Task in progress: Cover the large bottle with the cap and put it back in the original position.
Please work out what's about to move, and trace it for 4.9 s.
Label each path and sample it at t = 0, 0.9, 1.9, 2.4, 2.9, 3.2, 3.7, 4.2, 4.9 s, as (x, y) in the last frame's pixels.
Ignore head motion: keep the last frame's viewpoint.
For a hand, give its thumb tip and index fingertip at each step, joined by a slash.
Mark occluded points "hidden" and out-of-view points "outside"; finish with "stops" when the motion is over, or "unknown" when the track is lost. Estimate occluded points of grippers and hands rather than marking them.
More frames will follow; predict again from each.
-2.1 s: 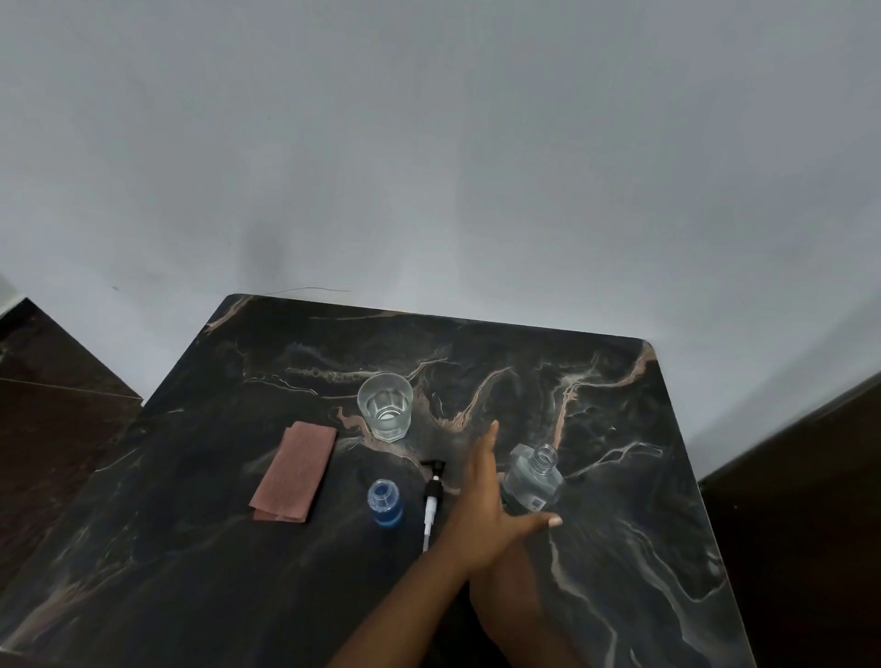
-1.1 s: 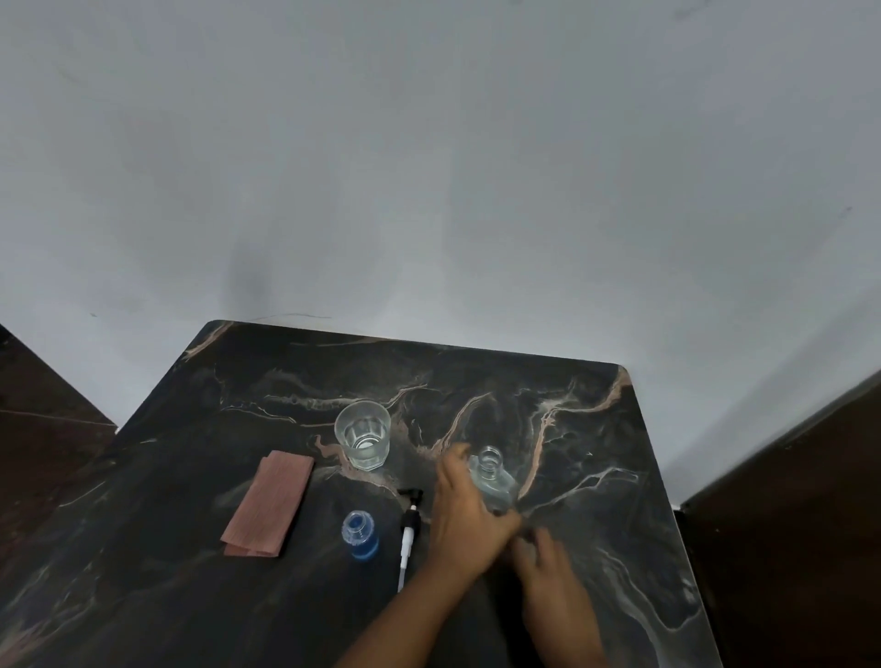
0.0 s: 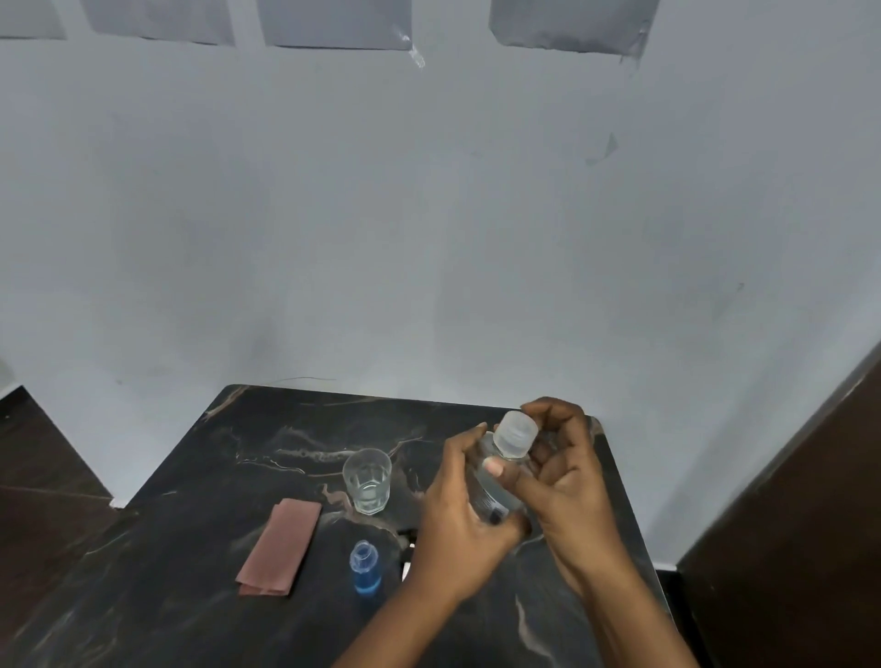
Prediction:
large clear plastic bottle: (498, 482) (497, 479) (508, 485) (509, 460) (516, 471) (516, 466) (497, 444) (515, 458) (501, 444)
translucent bottle cap: (515, 432) (512, 420) (527, 419) (539, 407) (540, 397) (539, 397) (522, 392) (541, 386) (515, 389)
left hand: (528, 507)/(492, 430) (526, 513)/(497, 429) (539, 517)/(524, 443) (547, 495)/(513, 405) (534, 499)/(535, 447) (535, 496)/(531, 419) (538, 470)/(494, 396) (535, 492)/(530, 410) (527, 467)/(497, 388)
right hand: (489, 466)/(521, 412) (502, 420)/(494, 391) (524, 418)/(507, 393) (520, 413)/(513, 394) (554, 384)/(522, 370) (549, 383)/(524, 364) (507, 404)/(515, 372) (557, 370)/(526, 358) (524, 395)/(512, 363)

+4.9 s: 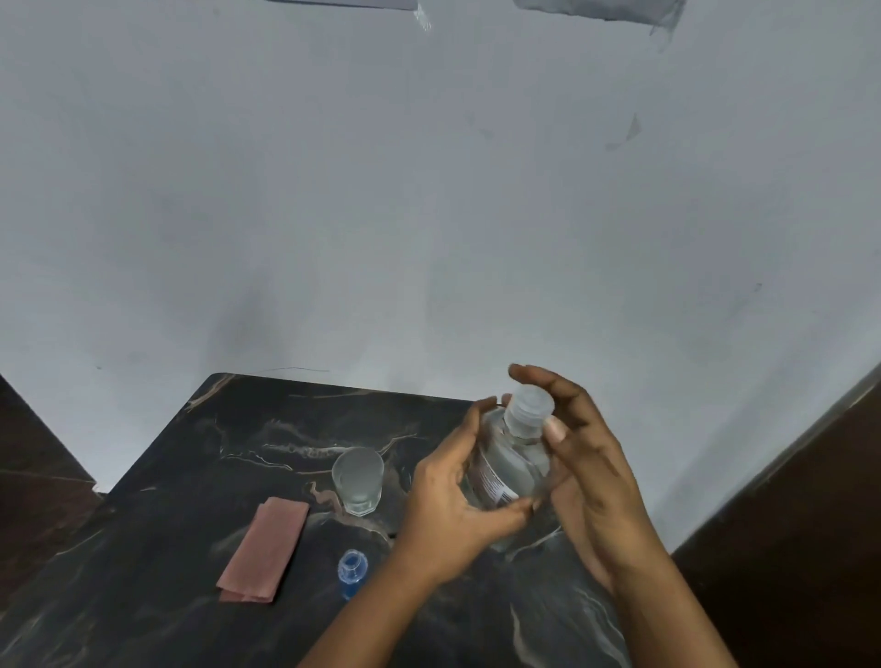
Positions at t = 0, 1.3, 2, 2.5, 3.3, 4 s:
large clear plastic bottle: (509, 468) (495, 483) (493, 462) (585, 418) (580, 413) hidden
translucent bottle cap: (529, 409) (494, 426) (503, 423) (599, 397) (591, 391) hidden
left hand: (536, 491)/(504, 401) (523, 502)/(494, 414) (516, 478)/(482, 405) (544, 477)/(536, 431) (549, 497)/(556, 472) unknown
right hand: (540, 420)/(524, 377) (494, 430)/(487, 398) (496, 440)/(501, 404) (575, 418)/(595, 401) (568, 410)/(603, 395) unknown

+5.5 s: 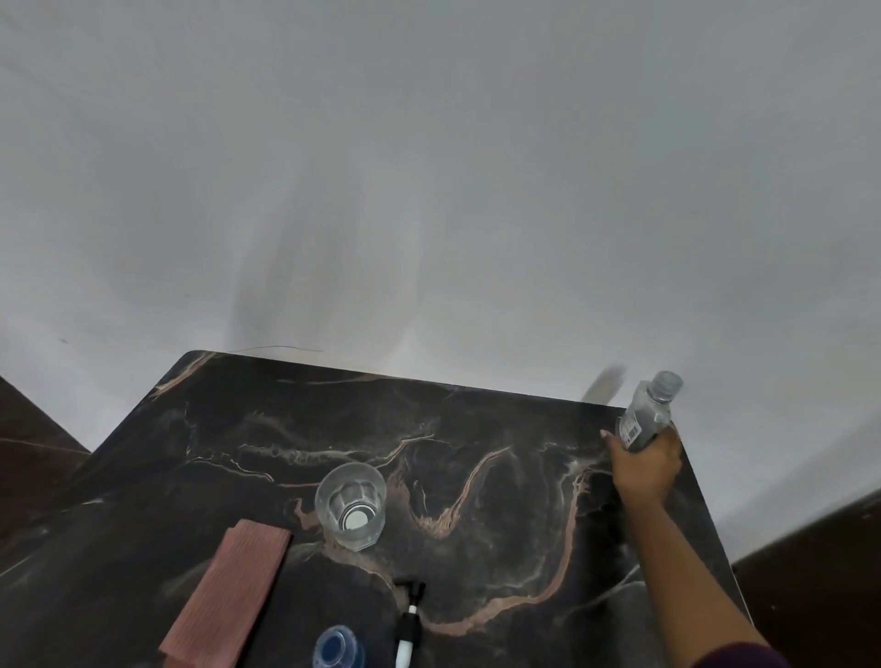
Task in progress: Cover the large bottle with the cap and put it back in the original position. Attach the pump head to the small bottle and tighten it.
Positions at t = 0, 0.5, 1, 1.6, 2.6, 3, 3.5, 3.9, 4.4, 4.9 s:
small blue bottle: (339, 650) (339, 650) (339, 650) (341, 659) (356, 580) (370, 582) (358, 579) (343, 583) (355, 579) (361, 567)
black pump head with white tube: (409, 625) (409, 625) (409, 625) (424, 610) (396, 455) (382, 509) (346, 536) (358, 519) (393, 497) (383, 506)

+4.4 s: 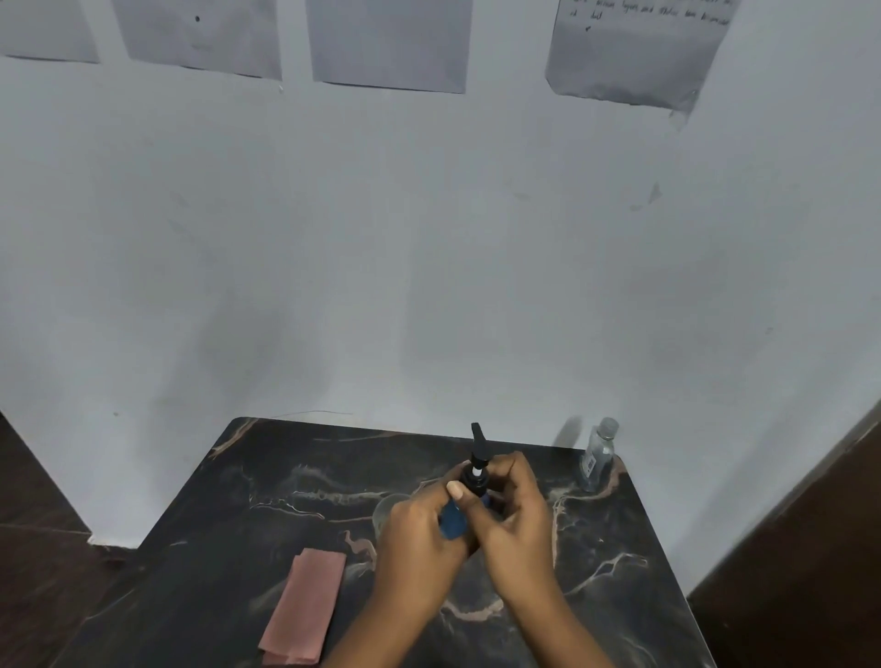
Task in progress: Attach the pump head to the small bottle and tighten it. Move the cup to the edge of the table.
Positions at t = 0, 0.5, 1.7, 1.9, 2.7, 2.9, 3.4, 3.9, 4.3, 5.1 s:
small blue bottle: (454, 519) (455, 515) (459, 514) (463, 520) (481, 525) (488, 521) (495, 531) (500, 540) (485, 581) (477, 631)
black pump head with white tube: (476, 470) (474, 472) (479, 475) (485, 476) (500, 483) (508, 479) (521, 490) (524, 502) (509, 557) (491, 612)
left hand: (485, 522)/(481, 477) (484, 520)/(483, 466) (489, 521)/(486, 467) (491, 523)/(493, 476) (506, 536)/(507, 491) (516, 531)/(516, 478) (515, 535)/(517, 477) (529, 551)/(534, 494) (507, 591)/(509, 548) (481, 648)/(488, 598)
right hand: (451, 488)/(473, 479) (455, 485)/(469, 461) (472, 490)/(467, 463) (461, 491)/(486, 471) (493, 495)/(477, 466) (497, 489)/(490, 481) (501, 504)/(511, 486) (513, 522)/(506, 496) (487, 582)/(504, 564) (483, 641)/(479, 600)

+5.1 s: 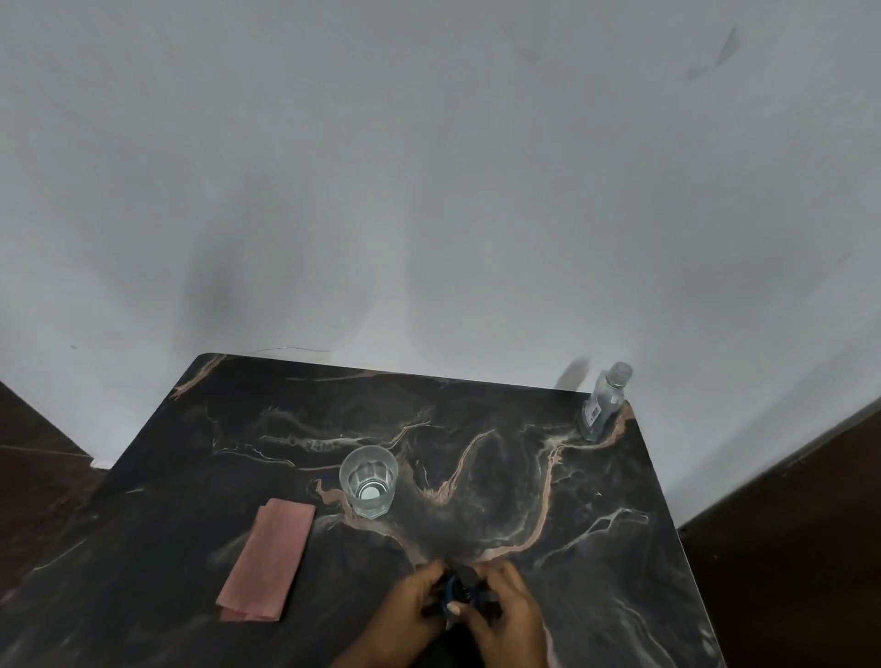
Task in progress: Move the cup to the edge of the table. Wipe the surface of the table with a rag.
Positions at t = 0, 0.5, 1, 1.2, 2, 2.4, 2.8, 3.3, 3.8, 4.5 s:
small blue bottle: (452, 595) (456, 601) (456, 601) (456, 601) (456, 601) (456, 601) (456, 601) (456, 601) (455, 620) (454, 620)
clear glass cup: (369, 481) (369, 481) (356, 472) (356, 470) (300, 379) (295, 371) (297, 378) stops
left hand: (453, 617)/(465, 563) (333, 526)/(336, 493) (375, 508)/(356, 466) (372, 509)/(346, 462) (308, 401)/(284, 367) (299, 392)/(256, 354) (347, 531)/(346, 494) (455, 640)/(451, 566) outside/(452, 559) outside/(440, 566)
right hand: (454, 615)/(452, 571) (499, 506)/(486, 477) (375, 515)/(371, 450) (366, 508)/(363, 453) (300, 404)/(307, 363) (294, 397)/(312, 341) (398, 407)/(395, 392) (487, 558)/(481, 537) (463, 574)/(446, 583) (462, 576)/(449, 582)

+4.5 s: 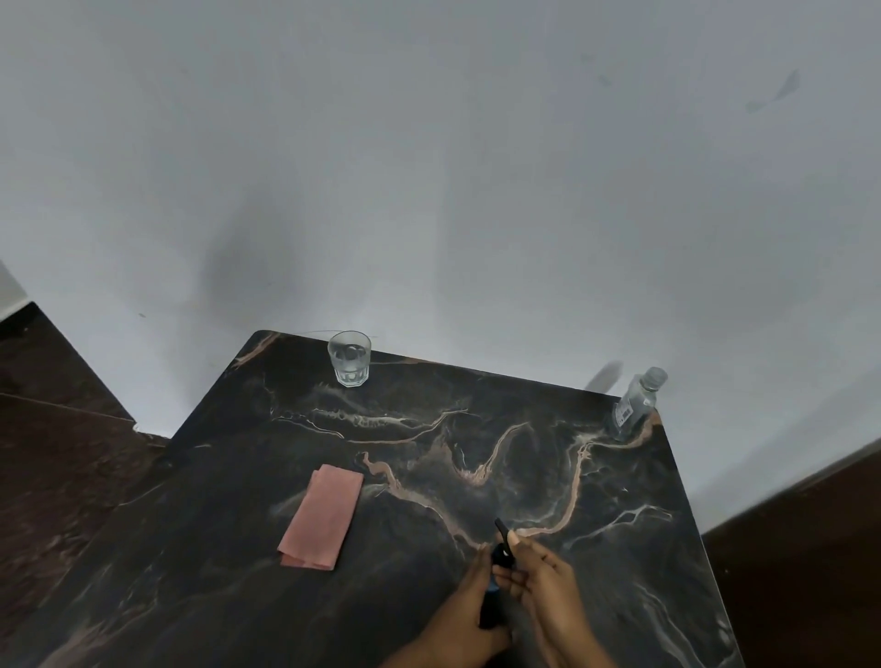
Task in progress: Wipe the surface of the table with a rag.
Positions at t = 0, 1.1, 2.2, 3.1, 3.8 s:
folded pink rag: (321, 516) (321, 516) (321, 510) (442, 478) (376, 609)
left hand: (515, 627)/(482, 534) (478, 647)/(485, 615) (334, 593)/(325, 519) (306, 610)/(290, 529) (295, 620)/(304, 535)
right hand: (506, 541)/(495, 546) (503, 539)/(494, 553) (334, 538)/(320, 529) (426, 492)/(423, 460) (359, 589)/(365, 592)

